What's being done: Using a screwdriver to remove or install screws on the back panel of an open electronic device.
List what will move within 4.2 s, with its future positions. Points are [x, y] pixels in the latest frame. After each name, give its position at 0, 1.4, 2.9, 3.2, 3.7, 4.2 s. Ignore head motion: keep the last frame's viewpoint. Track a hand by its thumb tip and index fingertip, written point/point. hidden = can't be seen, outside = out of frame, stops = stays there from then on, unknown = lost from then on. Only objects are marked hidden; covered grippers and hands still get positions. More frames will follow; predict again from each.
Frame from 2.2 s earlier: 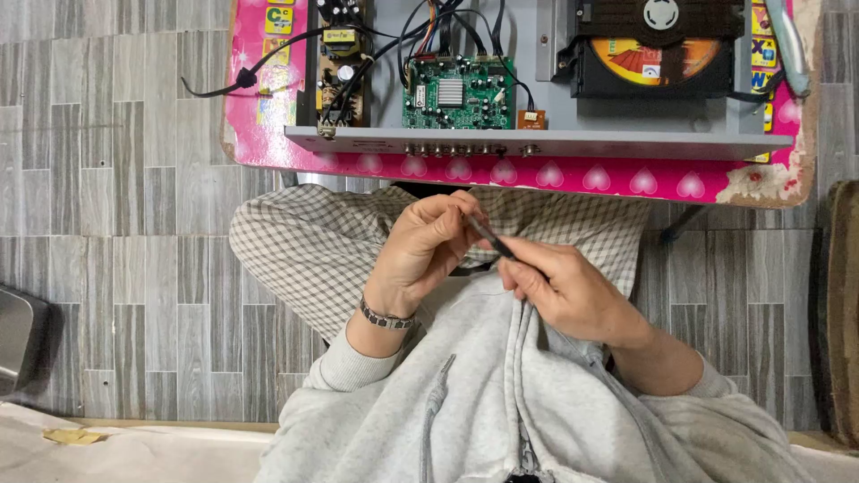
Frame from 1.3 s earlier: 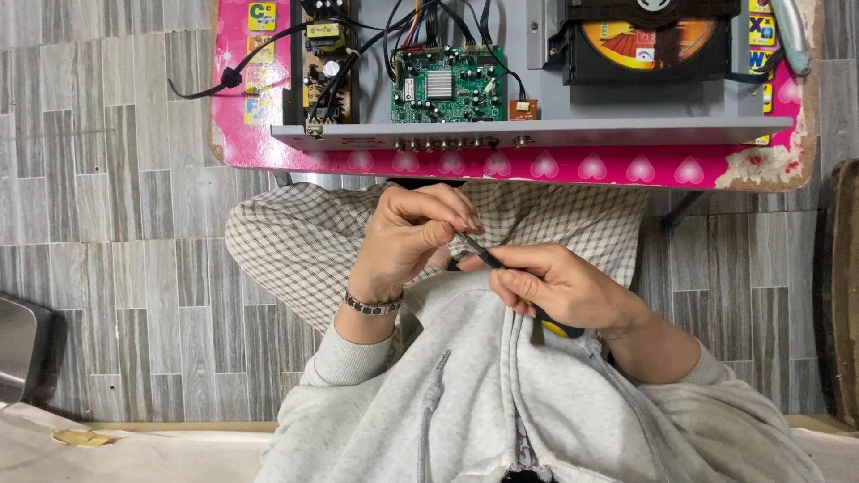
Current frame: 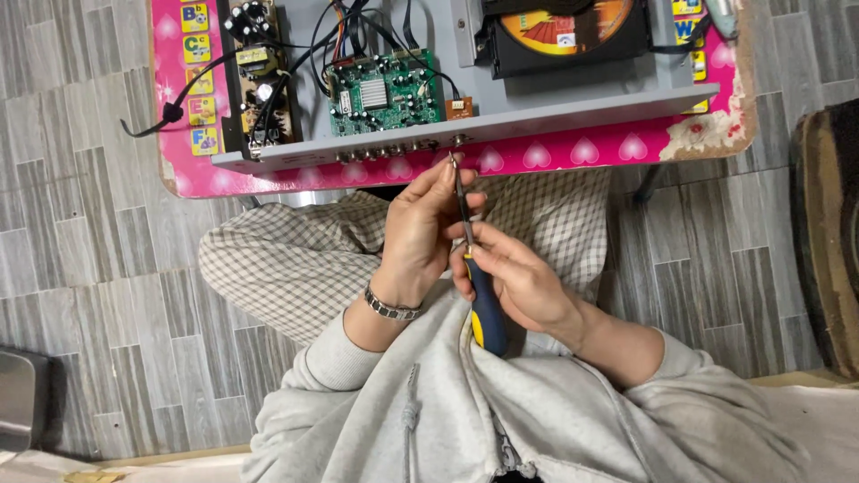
left hand: [448, 167]/[454, 160] [452, 178]/[462, 174] [438, 135]/[444, 130] stops
right hand: [475, 246]/[452, 230] [468, 241]/[449, 230] [485, 276]/[464, 268] [489, 272]/[457, 263] [499, 258]/[479, 260] [497, 253]/[476, 256]

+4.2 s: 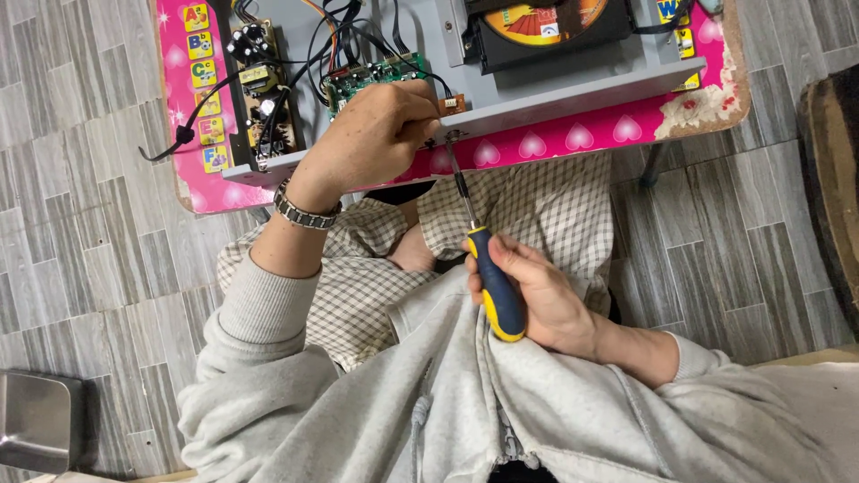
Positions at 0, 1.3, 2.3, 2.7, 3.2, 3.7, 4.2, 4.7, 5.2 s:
right hand: [496, 246]/[476, 250] [500, 234]/[475, 243] [496, 227]/[474, 218] [484, 236]/[473, 221] [489, 230]/[465, 216] [475, 251]/[473, 226] [480, 247]/[469, 232] [473, 259]/[481, 227] [465, 301]/[475, 224]

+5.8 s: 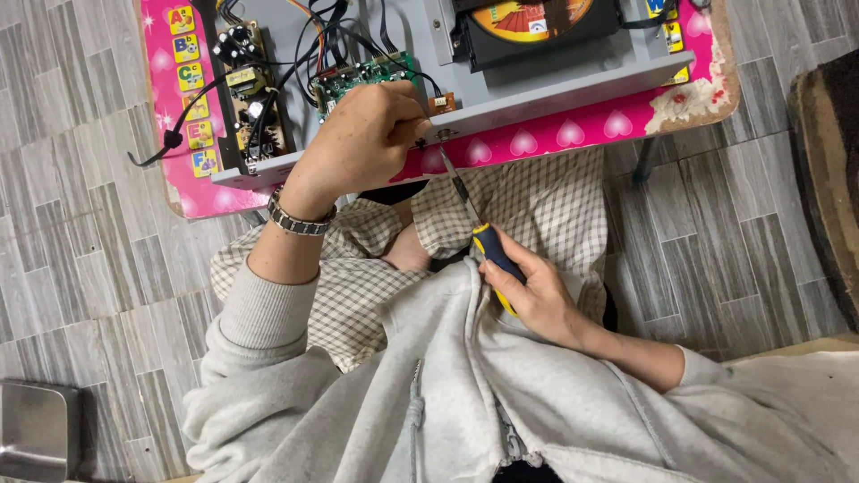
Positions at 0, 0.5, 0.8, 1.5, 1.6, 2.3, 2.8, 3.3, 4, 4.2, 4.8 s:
right hand: [491, 272]/[487, 230] [488, 267]/[484, 225] [489, 267]/[482, 227] [495, 252]/[476, 254] [494, 252]/[475, 248] [491, 250]/[481, 244] [496, 239]/[466, 247] [501, 221]/[466, 239] [495, 226]/[460, 231] [489, 220]/[454, 229] [486, 219]/[447, 233]

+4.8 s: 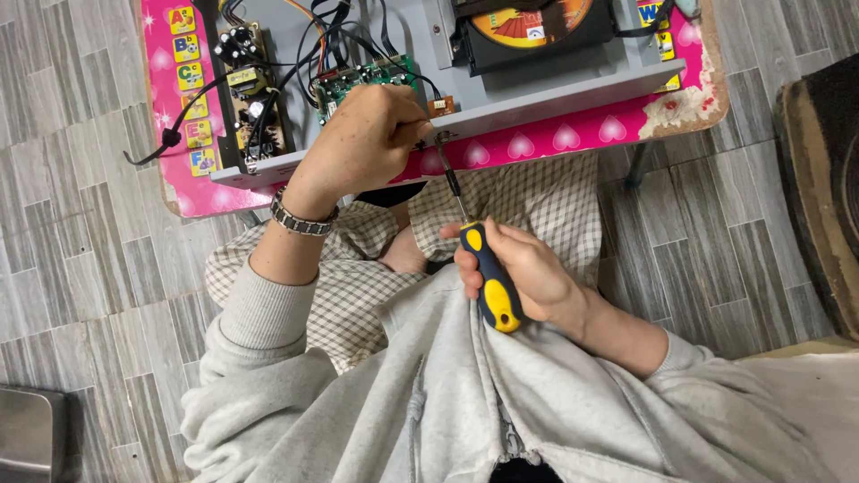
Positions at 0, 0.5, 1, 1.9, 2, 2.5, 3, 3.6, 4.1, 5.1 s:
blue and yellow screwdriver: [472, 235] [476, 232] [484, 233] [522, 234] [519, 237] [509, 235] [498, 228] [500, 229] [490, 234] [512, 230]
left hand: [421, 135]/[425, 132] [423, 131]/[427, 128] [424, 131]/[426, 131] [434, 128]/[454, 115] [441, 142]/[462, 134] [430, 130]/[441, 119] [434, 128]/[440, 106] [432, 132]/[451, 117] [430, 129]/[450, 117] [538, 290]/[535, 277]
right hand: [485, 219]/[446, 233] [483, 203]/[468, 235] [491, 205]/[475, 230] [543, 269]/[511, 212] [535, 277]/[511, 214] [515, 260]/[502, 210] [503, 254]/[492, 202] [499, 244]/[496, 194] [497, 240]/[479, 200] [522, 222]/[493, 191]

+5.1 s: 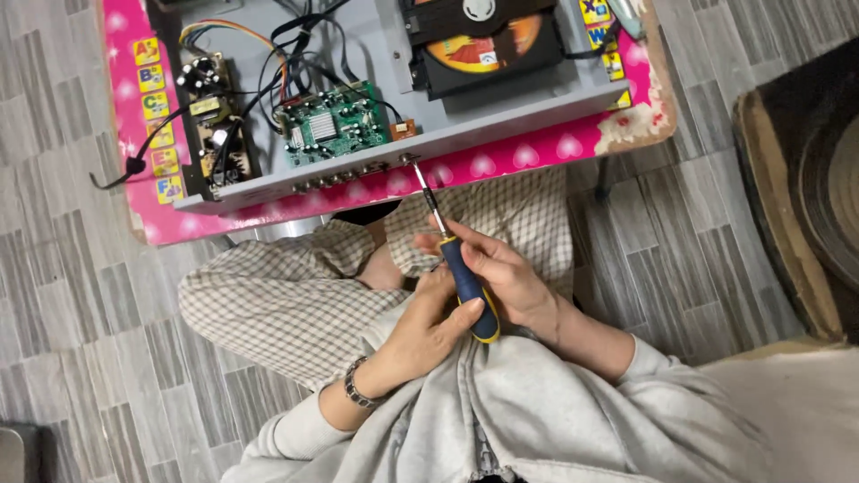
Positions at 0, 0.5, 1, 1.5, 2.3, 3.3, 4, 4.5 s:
blue and yellow screwdriver: [452, 250] [408, 262] [401, 248] [389, 249] [404, 250] [398, 272] [398, 277] [392, 270]
left hand: [481, 306]/[481, 292] [419, 307]/[442, 296] [407, 286]/[429, 272] [393, 284]/[420, 267] [411, 283]/[433, 274] [403, 292]/[413, 287] [379, 281]/[412, 288] [393, 281]/[411, 291]
right hand: [460, 241]/[432, 213] [380, 163]/[368, 128] [387, 141]/[398, 135] [387, 126]/[390, 133] [400, 133]/[402, 123] [367, 172]/[362, 170] stops

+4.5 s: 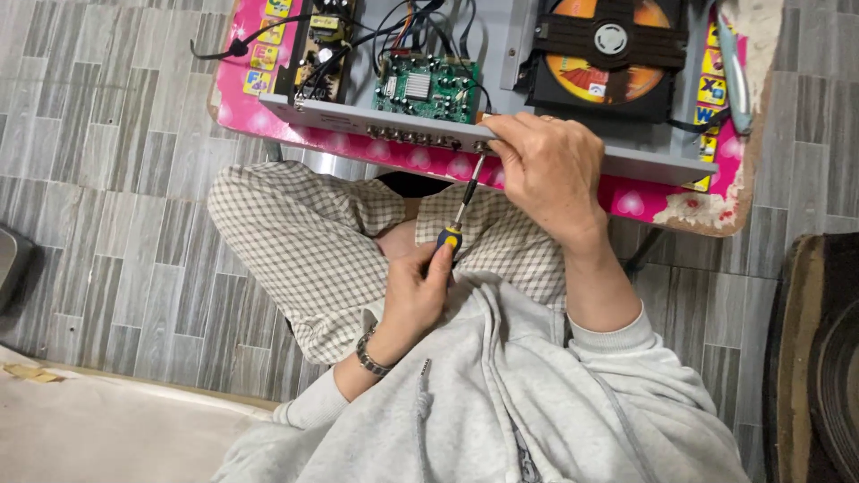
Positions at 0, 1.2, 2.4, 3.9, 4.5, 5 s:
blue and yellow screwdriver: [451, 237] [426, 234] [443, 235] [472, 241] [487, 249] [794, 250]
left hand: [448, 246]/[456, 264] [417, 249]/[423, 221] [431, 254]/[447, 253] [486, 252]/[480, 257] [174, 58]/[213, 51] [226, 73]/[248, 72]
right hand: [489, 141]/[484, 134] [492, 137]/[478, 123] [499, 130]/[486, 113] [461, 319]/[479, 308] [486, 319]/[479, 296] [742, 253]/[768, 222]

